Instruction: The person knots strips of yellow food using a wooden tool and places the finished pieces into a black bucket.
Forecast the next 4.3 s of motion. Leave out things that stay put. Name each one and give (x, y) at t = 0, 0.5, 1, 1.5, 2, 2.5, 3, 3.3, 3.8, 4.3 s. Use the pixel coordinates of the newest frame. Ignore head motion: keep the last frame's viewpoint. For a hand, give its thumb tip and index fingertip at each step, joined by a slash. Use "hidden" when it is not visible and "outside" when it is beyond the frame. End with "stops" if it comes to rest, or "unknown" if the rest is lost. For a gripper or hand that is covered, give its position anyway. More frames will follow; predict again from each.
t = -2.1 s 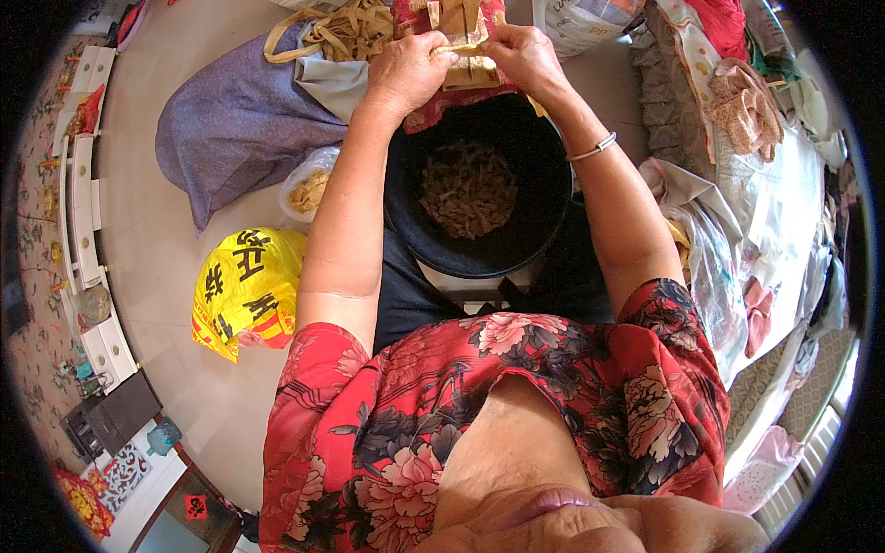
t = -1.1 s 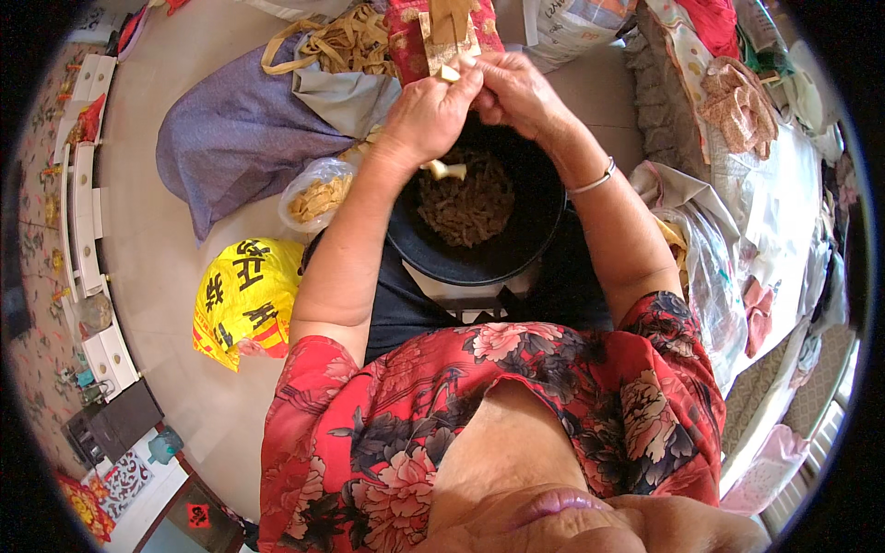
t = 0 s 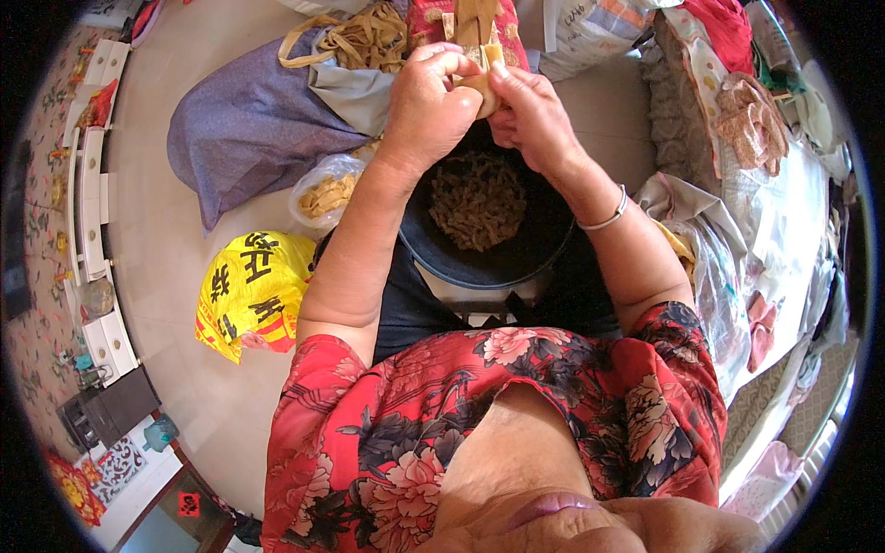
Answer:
long yellow food strip: (484, 83) (478, 87) (484, 79) (481, 95) (478, 36) (486, 79) (456, 63) (489, 62) (486, 89) (500, 78)
left hand: (468, 89)/(471, 80) (465, 74)/(462, 76) (492, 96)/(477, 96) (461, 82)/(455, 91) (465, 46)/(455, 45) (470, 42)/(496, 51) (382, 34)/(410, 12) (483, 69)/(495, 51) (467, 82)/(474, 81) (494, 85)/(483, 83)
right hand: (491, 70)/(480, 95) (492, 94)/(484, 86) (503, 79)/(492, 79) (518, 85)/(518, 95) (500, 32)/(505, 35) (480, 55)/(481, 82) (489, 75)/(468, 81) (479, 79)/(473, 81) (492, 90)/(494, 91) (518, 73)/(509, 70)

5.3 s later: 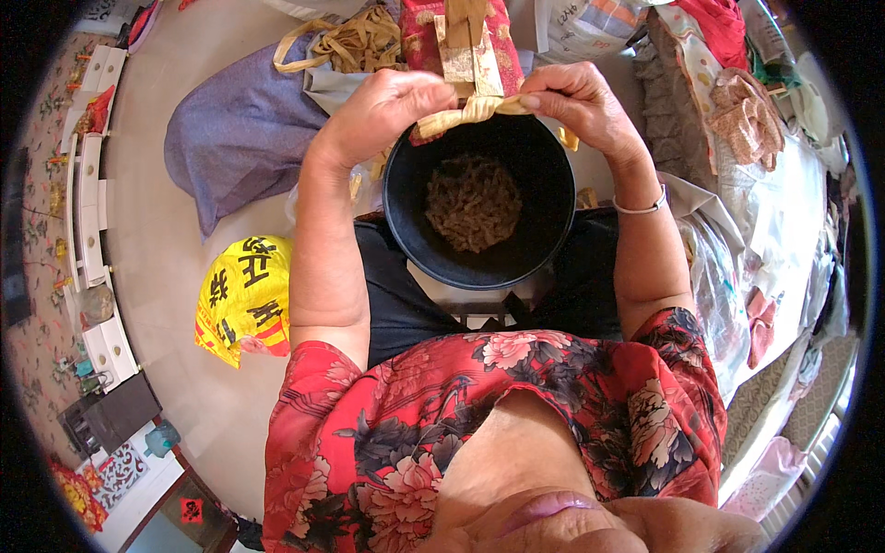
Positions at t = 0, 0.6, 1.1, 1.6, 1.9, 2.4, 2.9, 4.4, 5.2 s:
long yellow food strip: (484, 108) (482, 54) (479, 58) (436, 88) (456, 64) (483, 81) (483, 93) (486, 106) (481, 72)
left hand: (455, 96)/(452, 104) (462, 65)/(455, 59) (459, 66)/(446, 64) (348, 27)/(390, 37) (400, 42)/(428, 18) (463, 86)/(471, 64) (461, 76)/(467, 79) (442, 96)/(430, 129) (466, 82)/(457, 75)
right hand: (521, 98)/(521, 101) (510, 51)/(513, 54) (495, 48)/(502, 51) (453, 88)/(452, 111) (472, 79)/(459, 86) (489, 64)/(484, 90) (488, 85)/(492, 96) (522, 96)/(523, 104) (504, 67)/(502, 72)

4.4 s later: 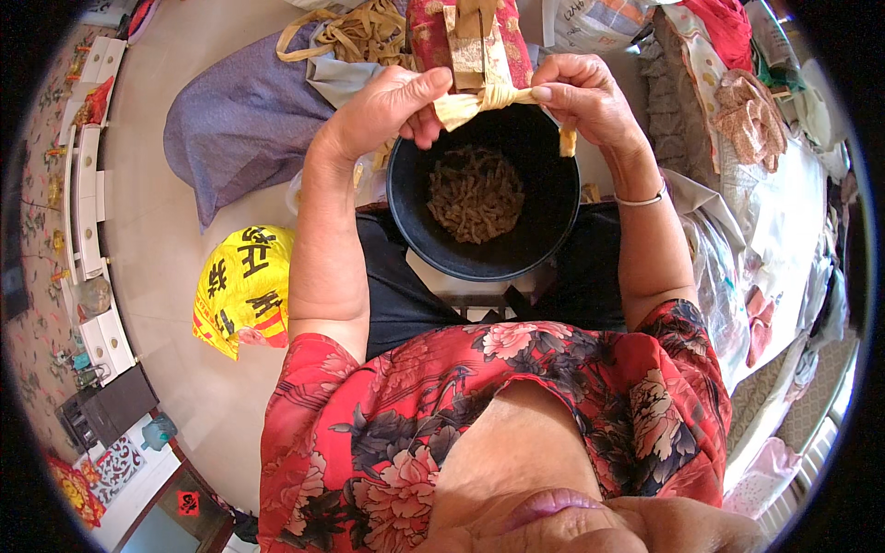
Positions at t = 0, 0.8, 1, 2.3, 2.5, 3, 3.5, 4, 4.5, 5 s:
long yellow food strip: (498, 97) (490, 63) (482, 55) (500, 73) (475, 62) (499, 90) (500, 91) (518, 82) (420, 7) (496, 81)
left hand: (455, 85)/(440, 118) (476, 73)/(466, 66) (469, 62)/(459, 55) (496, 66)/(503, 40) (489, 57)/(512, 46) (485, 78)/(493, 77) (485, 80)/(476, 84) (514, 90)/(510, 96) (373, 61)/(388, 79) (469, 72)/(450, 97)
right hand: (535, 88)/(535, 96) (514, 59)/(512, 64) (504, 52)/(503, 54) (501, 71)/(493, 68) (489, 83)/(495, 80) (506, 70)/(514, 96) (525, 79)/(518, 87) (532, 61)/(522, 69) (629, 58)/(605, 67) (514, 82)/(501, 95)

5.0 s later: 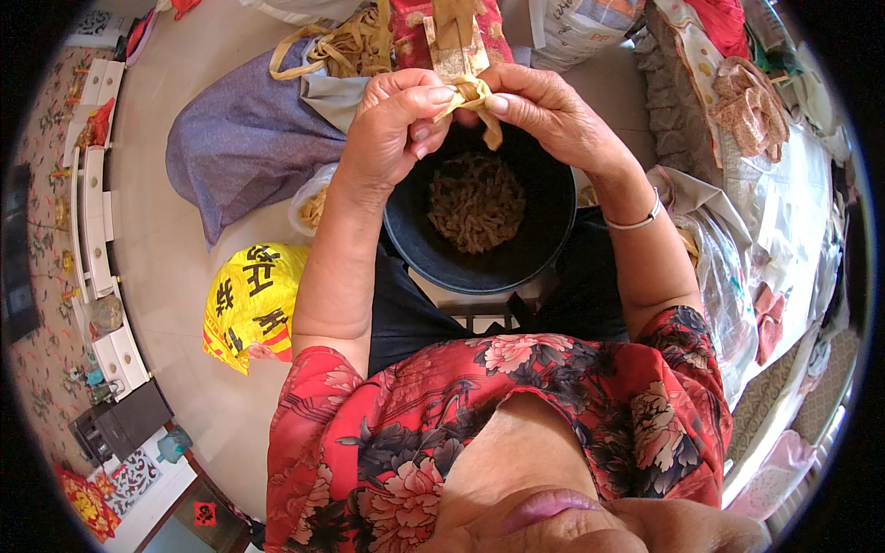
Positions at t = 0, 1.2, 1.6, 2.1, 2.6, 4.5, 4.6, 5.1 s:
long yellow food strip: (470, 95) (459, 36) (463, 35) (458, 55) hidden hidden hidden hidden
long yellow food strip: hidden hidden hidden hidden hidden (753, 289) (713, 248) (633, 202)
left hand: (441, 90)/(424, 117) (447, 43)/(438, 39) (450, 47)/(439, 39) (445, 62)/(443, 57) (308, 228)/(304, 229) (797, 241)/(838, 181) (805, 268)/(846, 200) unknown
right hand: (488, 95)/(479, 109) (495, 37)/(501, 32) (493, 32)/(498, 30) (494, 54)/(481, 42) (454, 71)/(449, 80) unknown

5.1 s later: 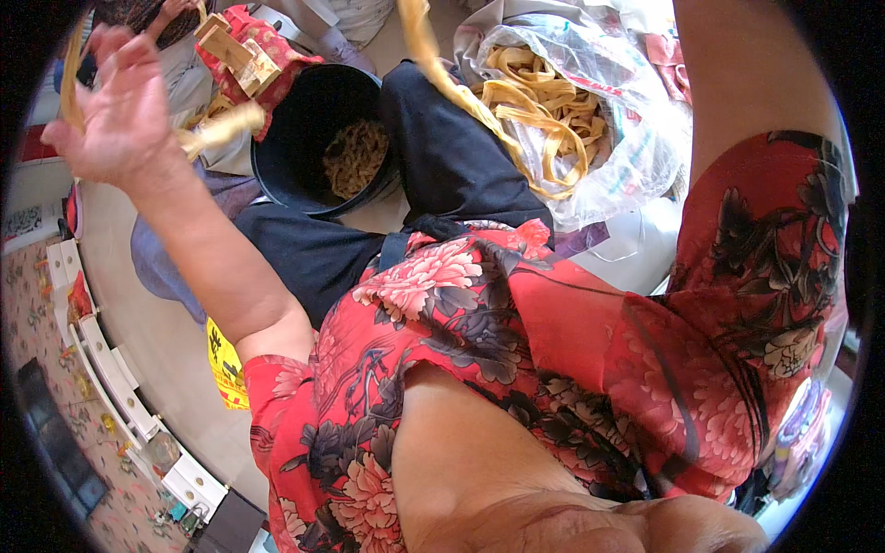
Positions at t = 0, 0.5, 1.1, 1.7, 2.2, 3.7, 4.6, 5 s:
long yellow food strip: (431, 62) (372, 61) (235, 11) (206, 88) (207, 81) (233, 74) (264, 91) (249, 72)
right hand: outside/(474, 4) (256, 47)/(269, 54) (195, 9)/(192, 19) (213, 85)/(224, 100) (218, 81)/(223, 84) (235, 66)/(236, 77) (265, 80)/(273, 79) (259, 60)/(267, 58)

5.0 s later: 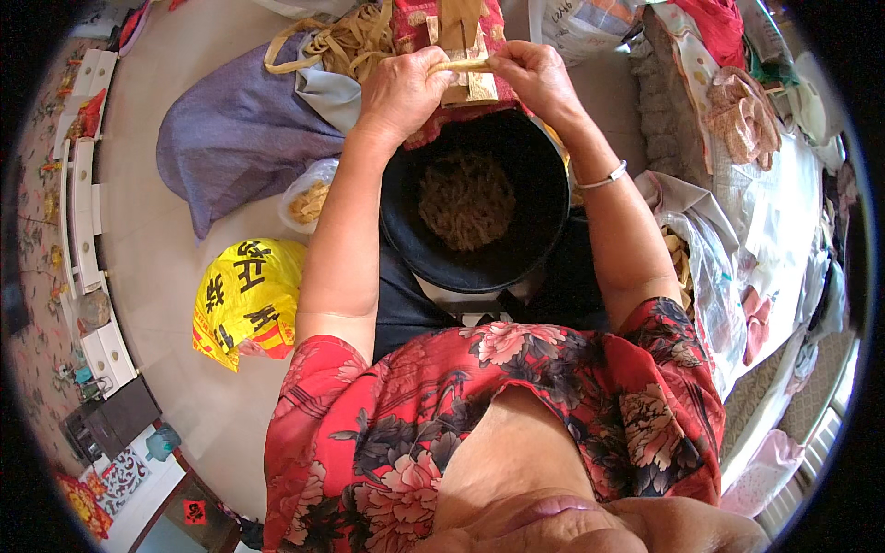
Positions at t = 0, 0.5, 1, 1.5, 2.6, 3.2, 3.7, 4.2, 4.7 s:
long yellow food strip: (467, 65) (469, 91) (442, 80) (484, 97) (500, 100) (487, 122) (458, 48) (433, 87) (453, 84)
left hand: (455, 75)/(442, 70) (474, 69)/(498, 91) (379, 51)/(401, 39) (452, 90)/(460, 82) (485, 95)/(467, 124) (476, 141)/(466, 141) (450, 54)/(440, 54) (379, 36)/(423, 49) (456, 82)/(469, 46)
right hand: (490, 63)/(494, 64) (468, 67)/(464, 99) (481, 88)/(446, 90) (489, 82)/(485, 101) (510, 78)/(496, 90) (505, 113)/(508, 113) (481, 47)/(495, 51) (451, 90)/(445, 118) (455, 110)/(454, 87)

